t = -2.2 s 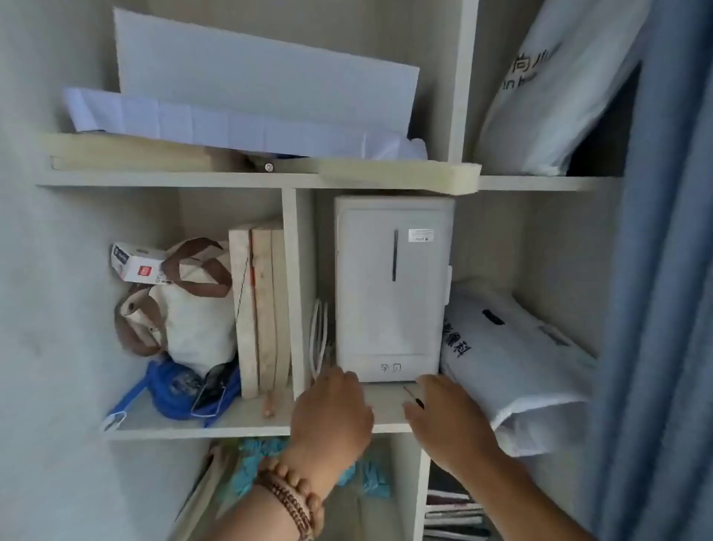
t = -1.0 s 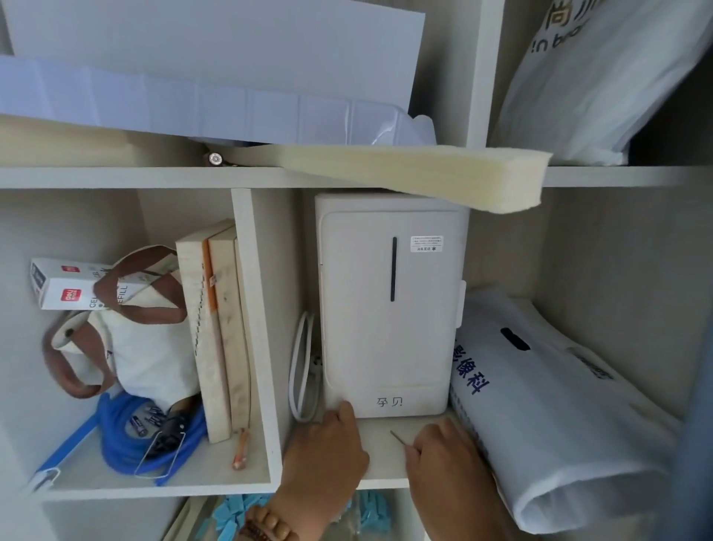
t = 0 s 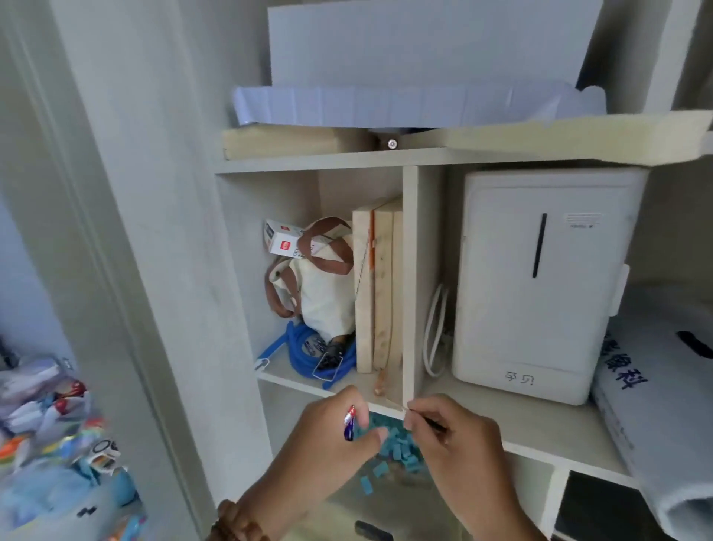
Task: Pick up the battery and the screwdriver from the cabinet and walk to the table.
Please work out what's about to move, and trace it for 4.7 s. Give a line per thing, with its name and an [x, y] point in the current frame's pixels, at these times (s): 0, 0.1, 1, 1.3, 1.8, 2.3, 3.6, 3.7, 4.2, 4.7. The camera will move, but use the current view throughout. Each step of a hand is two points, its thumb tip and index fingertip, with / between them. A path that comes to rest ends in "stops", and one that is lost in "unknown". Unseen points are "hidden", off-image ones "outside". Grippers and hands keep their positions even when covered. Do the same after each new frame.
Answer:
small black-handled screwdriver: [430, 422] [376, 419] outside outside outside hidden hidden hidden hidden hidden
bunch of three red and blue batteries: [350, 423] [295, 426] outside outside hidden hidden hidden hidden hidden hidden
left hand: [387, 428]/[362, 427] [334, 428]/[308, 432] outside outside unknown
right hand: [412, 423]/[406, 421] [363, 423]/[357, 423] outside outside outside unknown

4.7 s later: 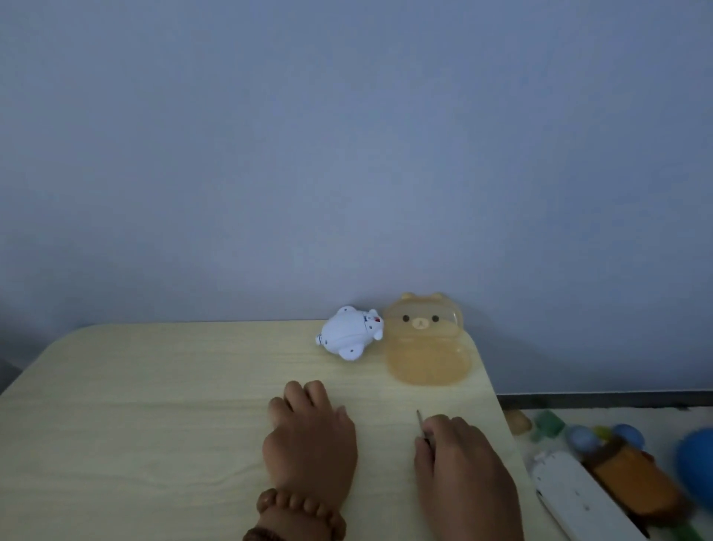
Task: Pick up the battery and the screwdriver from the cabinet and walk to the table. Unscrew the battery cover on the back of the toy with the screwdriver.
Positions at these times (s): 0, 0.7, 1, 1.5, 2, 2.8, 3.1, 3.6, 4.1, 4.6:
small black-handled screwdriver: [427, 435] [423, 431] [424, 435] [425, 443] [425, 443] [427, 444] [442, 423] [439, 478] [428, 469] [418, 480]
bunch of three red and blue batteries: hidden [331, 418] [328, 425] [316, 434] stops
white animal-shaped toy: [350, 332] [350, 332] [350, 332] [356, 325] [359, 329] [380, 506] [380, 504] [384, 494] [391, 495] [384, 497]
white battery cover: [346, 329] [346, 329] [346, 329] [349, 324] [352, 328] [374, 507] [375, 500] [378, 491] [386, 493] [379, 496]
left hand: [348, 413]/[319, 409] [344, 431]/[314, 431] [346, 419]/[306, 423] [366, 350]/[349, 300] [373, 358]/[357, 310] [381, 499]/[393, 429] outside/[395, 443] outside/[391, 426] outside/[396, 441] outside/[388, 446]
right hand: [414, 470]/[425, 458] [417, 454]/[430, 450] [409, 451]/[427, 446] [403, 450]/[423, 439] [400, 463]/[422, 450] [417, 482]/[430, 465] [453, 440]/[450, 450] [447, 475]/[444, 476] [451, 496]/[460, 485] [420, 452]/[420, 453]

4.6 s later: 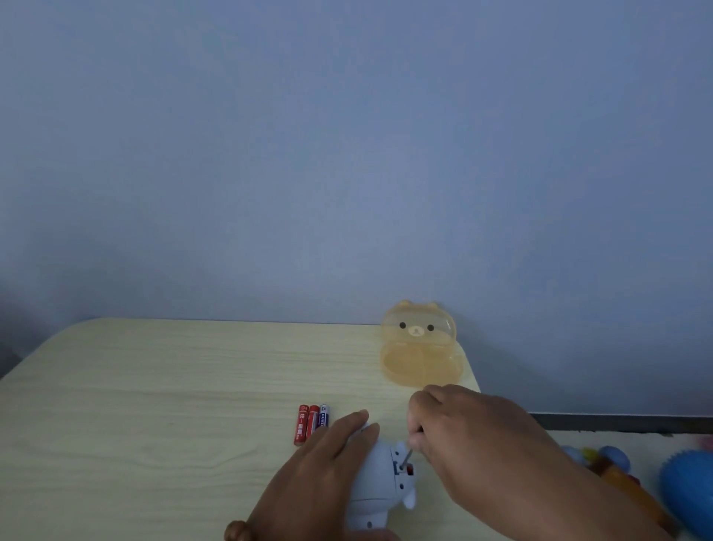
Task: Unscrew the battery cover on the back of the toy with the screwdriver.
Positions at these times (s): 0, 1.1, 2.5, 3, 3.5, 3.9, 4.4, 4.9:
small black-handled screwdriver: [409, 453] hidden [472, 436] [453, 449] [447, 433] stops
white animal-shaped toy: [375, 477] [377, 484] [386, 480] [392, 477] [389, 479] [395, 484] [397, 464] [408, 464]
white battery cover: [371, 474] [373, 482] [381, 478] [387, 474] [385, 476] [390, 481] [395, 460] [398, 464]
left hand: [404, 530]/[381, 431] outside/[384, 416] outside/[392, 425] outside/[397, 414] outside/[397, 414] outside/[408, 423] [428, 479]/[397, 423] [423, 465]/[393, 439]
right hand: [412, 427]/[411, 428] [382, 450]/[419, 444] [444, 423]/[471, 461] [438, 463]/[453, 467] [433, 489]/[428, 408] [411, 530]/[403, 461] [413, 526]/[394, 460] [409, 517]/[395, 464]

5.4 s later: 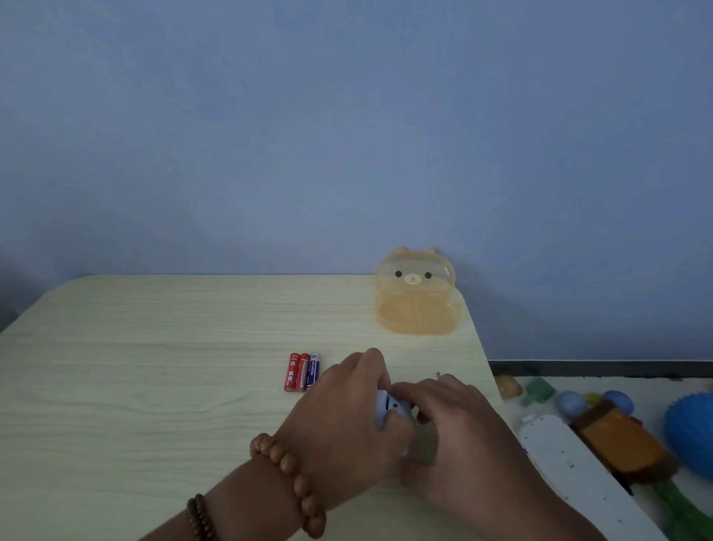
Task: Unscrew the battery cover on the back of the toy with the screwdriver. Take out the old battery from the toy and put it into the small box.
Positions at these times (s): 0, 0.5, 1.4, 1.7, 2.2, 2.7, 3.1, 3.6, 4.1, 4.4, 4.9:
white animal-shaped toy: [390, 411] [378, 427] [366, 416] [372, 418] [391, 422] [396, 420] [387, 417] [389, 416] [391, 420] [387, 418] [370, 408]
white battery cover: [381, 409] [360, 389] [254, 393] [233, 414] stops
orange and red battery: hidden hidden [377, 397] [377, 397] [377, 397] [377, 397] [377, 397] [377, 397] [376, 395] [378, 393] [369, 378]
left hand: [407, 409]/[397, 383] [394, 407]/[375, 353] [288, 384]/[231, 376] [362, 371]/[342, 355] [396, 396]/[378, 376] [399, 401]/[385, 387] [396, 406]/[402, 380] [391, 394]/[395, 381] [391, 399]/[400, 394] [390, 392]/[400, 387] [378, 342]/[373, 344]
right hand: [390, 454]/[384, 421] [387, 465]/[384, 395] [382, 466]/[381, 394] [386, 470]/[380, 398] [395, 459]/[378, 389] [388, 463]/[377, 390] [395, 449]/[386, 386] [399, 452]/[382, 385] [394, 451]/[382, 392] [392, 449]/[386, 386] [374, 454]/[393, 330]

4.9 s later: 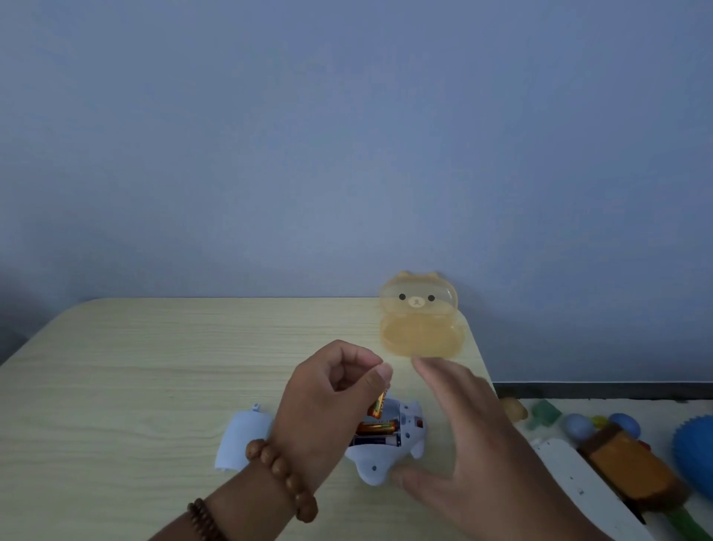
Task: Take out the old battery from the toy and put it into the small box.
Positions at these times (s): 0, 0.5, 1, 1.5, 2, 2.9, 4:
white animal-shaped toy: [382, 435] [382, 435] [386, 442] [383, 441] [388, 439] [382, 429] [397, 438]
orange and red battery: [379, 403] [417, 316] [394, 325] [393, 332] stops
left hand: [387, 367]/[382, 369] [411, 484]/[391, 362] [401, 494]/[398, 390] [404, 497]/[397, 387] [404, 503]/[397, 380] [407, 488]/[394, 387] [415, 487]/[400, 397]
right hand: [385, 481]/[402, 355] [403, 345]/[412, 301] [388, 350]/[389, 316] [392, 326]/[397, 297] [416, 477]/[403, 407] [361, 419]/[365, 390] [373, 434]/[380, 428]

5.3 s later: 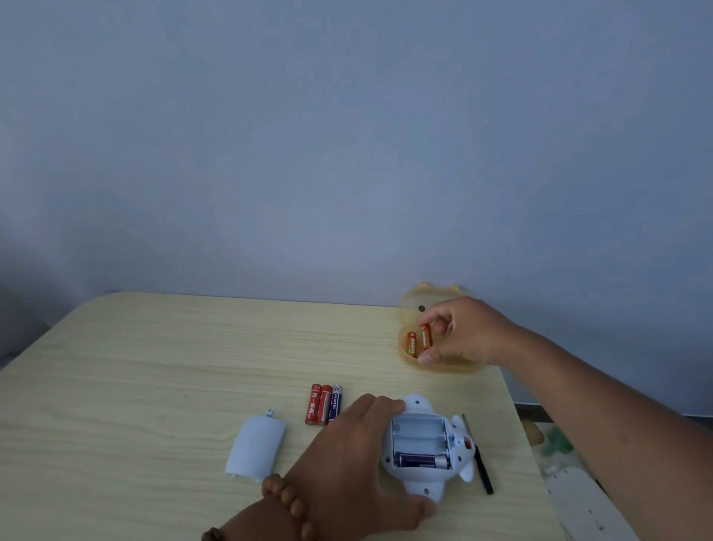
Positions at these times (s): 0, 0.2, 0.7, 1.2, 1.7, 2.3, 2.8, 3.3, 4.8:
white animal-shaped toy: [423, 446] [423, 447] [415, 440] [414, 442] [421, 434] [424, 433] [422, 435] [417, 439] [412, 437]
dark blue and silver battery: [421, 461] [421, 461] [421, 461] [421, 461] hidden hidden [439, 453] [424, 409] [433, 342]
left hand: [439, 508]/[416, 397] [439, 504]/[417, 398] [429, 496]/[410, 396] [437, 444]/[410, 396] [448, 453]/[411, 401] [459, 447]/[407, 397] [443, 464]/[424, 436] [429, 422]/[416, 430] [434, 490]/[417, 382]
right hand: [419, 363]/[417, 323] [418, 367]/[415, 324] [449, 493]/[434, 407] [441, 481]/[435, 425] [441, 477]/[432, 424] [446, 477]/[428, 422] [440, 474]/[431, 416] [434, 477]/[431, 396] [432, 362]/[421, 325]

